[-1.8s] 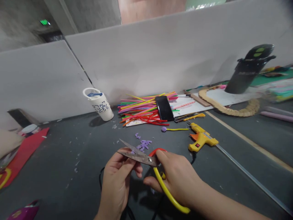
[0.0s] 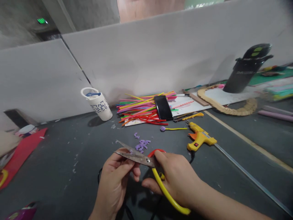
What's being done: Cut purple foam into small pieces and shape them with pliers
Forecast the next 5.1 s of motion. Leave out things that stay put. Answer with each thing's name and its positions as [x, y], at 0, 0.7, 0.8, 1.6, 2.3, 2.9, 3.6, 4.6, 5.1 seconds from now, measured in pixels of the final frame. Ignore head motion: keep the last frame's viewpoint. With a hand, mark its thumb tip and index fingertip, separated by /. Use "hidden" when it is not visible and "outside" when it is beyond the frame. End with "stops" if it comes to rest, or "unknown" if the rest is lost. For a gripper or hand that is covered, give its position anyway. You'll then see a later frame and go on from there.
scissors with yellow and red handles: [151, 162] [158, 152] [163, 152] [158, 153] [162, 155] [151, 161] [151, 160] [150, 162] [153, 163]
small purple foam piece: [131, 152] [141, 160] [143, 160] [152, 166] [153, 167] [130, 153] [131, 151] [130, 153] [130, 154]
left hand: [136, 159]/[133, 156] [140, 159]/[139, 161] [143, 162]/[143, 166] [149, 168]/[152, 172] [154, 166]/[155, 169] [135, 157]/[131, 156] [134, 156]/[130, 153] [133, 155]/[132, 155] [132, 154]/[131, 153]
right hand: [140, 184]/[154, 167] [151, 163]/[160, 167] [152, 162]/[159, 166] [157, 164]/[158, 167] [154, 163]/[154, 165] [142, 184]/[152, 161] [143, 174]/[154, 161] [142, 177]/[155, 167] [143, 173]/[155, 170]

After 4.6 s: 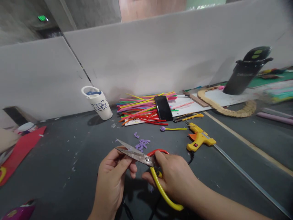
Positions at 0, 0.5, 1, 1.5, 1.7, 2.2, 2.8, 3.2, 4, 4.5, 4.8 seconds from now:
scissors with yellow and red handles: [150, 161] [152, 163] [151, 160] [151, 160] [152, 159] [152, 158] [166, 151] [162, 154] [152, 160] stops
small purple foam piece: [130, 152] [131, 153] [132, 149] [132, 151] [132, 154] [136, 156] [149, 163] [150, 165] [132, 150] stops
left hand: [133, 154]/[132, 154] [132, 153]/[131, 152] [133, 156]/[133, 153] [133, 155]/[133, 155] [134, 154]/[134, 154] [135, 158]/[135, 160] [146, 165]/[148, 171] [150, 165]/[151, 170] [136, 155]/[134, 154] [136, 157]/[132, 155] [135, 157]/[132, 155]
right hand: [142, 176]/[155, 166] [143, 172]/[155, 170] [142, 178]/[154, 164] [143, 172]/[154, 163] [144, 166]/[156, 165] [146, 169]/[153, 162] [154, 156]/[156, 160] [155, 165]/[155, 166] [142, 184]/[152, 162] [141, 181]/[153, 165] [142, 179]/[153, 163]

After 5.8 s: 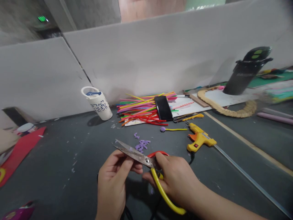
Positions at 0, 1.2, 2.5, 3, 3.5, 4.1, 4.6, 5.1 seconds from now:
scissors with yellow and red handles: [150, 163] [150, 162] [162, 156] [161, 154] [150, 160] [148, 162] stops
small purple foam piece: [130, 153] [133, 150] [152, 167] [150, 165] [132, 149] stops
left hand: [133, 155]/[132, 153] [134, 156]/[136, 158] [151, 165]/[153, 168] [150, 165]/[149, 165] [133, 155]/[131, 152] [132, 156]/[130, 156] stops
right hand: [142, 175]/[156, 169] [142, 178]/[154, 166] [154, 164]/[155, 167] [149, 165]/[155, 165] [142, 178]/[152, 161] [140, 178]/[151, 164] [140, 177]/[151, 166] [141, 176]/[153, 168]

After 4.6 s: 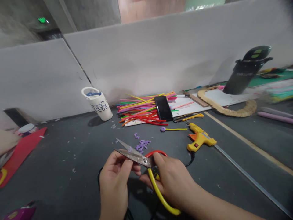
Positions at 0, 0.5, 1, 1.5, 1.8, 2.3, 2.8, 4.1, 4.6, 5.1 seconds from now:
scissors with yellow and red handles: [148, 163] [148, 163] [154, 161] [163, 152] [163, 153] [162, 152] [163, 153] [163, 152] [166, 150] [163, 154]
small purple foam piece: [130, 150] [130, 150] [133, 157] [152, 167] [152, 167] [150, 163] [152, 165] [152, 164] [149, 161] [153, 168]
left hand: [132, 155]/[130, 155] [132, 157]/[131, 156] [134, 155]/[132, 156] [149, 169]/[151, 173] [154, 167]/[155, 173] [151, 164]/[150, 169] [153, 167]/[154, 172] [153, 166]/[154, 170] [150, 163]/[151, 163] [153, 168]/[154, 168]
right hand: [141, 176]/[152, 166] [141, 175]/[153, 168] [147, 171]/[155, 170] [155, 163]/[157, 166] [154, 165]/[156, 167] [153, 165]/[155, 166] [156, 165]/[157, 167] [156, 164]/[157, 166] [157, 160]/[157, 163] [155, 164]/[157, 167]

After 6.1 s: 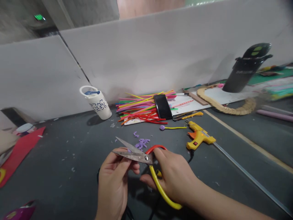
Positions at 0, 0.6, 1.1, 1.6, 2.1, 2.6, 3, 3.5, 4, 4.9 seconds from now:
scissors with yellow and red handles: [149, 159] [148, 160] [148, 161] [148, 161] [163, 147] [160, 150] [161, 149] [149, 159] stops
small purple foam piece: [129, 150] [129, 151] [129, 151] [130, 153] [148, 161] [152, 166] [150, 162] [130, 150] stops
left hand: [132, 154]/[129, 153] [132, 154]/[130, 154] [132, 154]/[131, 154] [131, 154]/[130, 153] [148, 163]/[149, 168] [151, 167]/[153, 172] [151, 164]/[150, 167] [131, 154]/[130, 154] stops
right hand: [141, 178]/[150, 160] [140, 177]/[151, 163] [141, 175]/[153, 165] [143, 170]/[154, 168] [153, 158]/[155, 161] [156, 162]/[156, 164] [152, 161]/[156, 163] [139, 180]/[149, 160] [140, 176]/[151, 164] [142, 173]/[151, 166]

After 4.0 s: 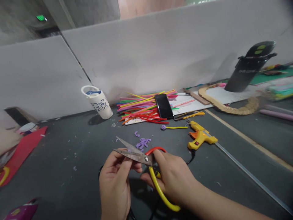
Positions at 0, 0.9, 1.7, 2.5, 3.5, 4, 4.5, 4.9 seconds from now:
scissors with yellow and red handles: [149, 160] [149, 160] [161, 147] [148, 162] [147, 162] [148, 162] [148, 160] [153, 158]
small purple foam piece: [130, 149] [130, 151] [151, 161] [127, 152] [128, 152] [128, 152] [129, 154] [134, 154]
left hand: [131, 154]/[130, 154] [132, 155]/[131, 155] [151, 163]/[153, 169] [129, 156]/[127, 155] [130, 155]/[130, 156] [130, 155]/[131, 156] [129, 156]/[129, 157] [134, 155]/[133, 155]
right hand: [141, 175]/[152, 163] [143, 172]/[152, 165] [152, 157]/[156, 161] [139, 180]/[151, 164] [139, 179]/[151, 167] [140, 178]/[151, 167] [142, 170]/[155, 171] [144, 172]/[148, 165]

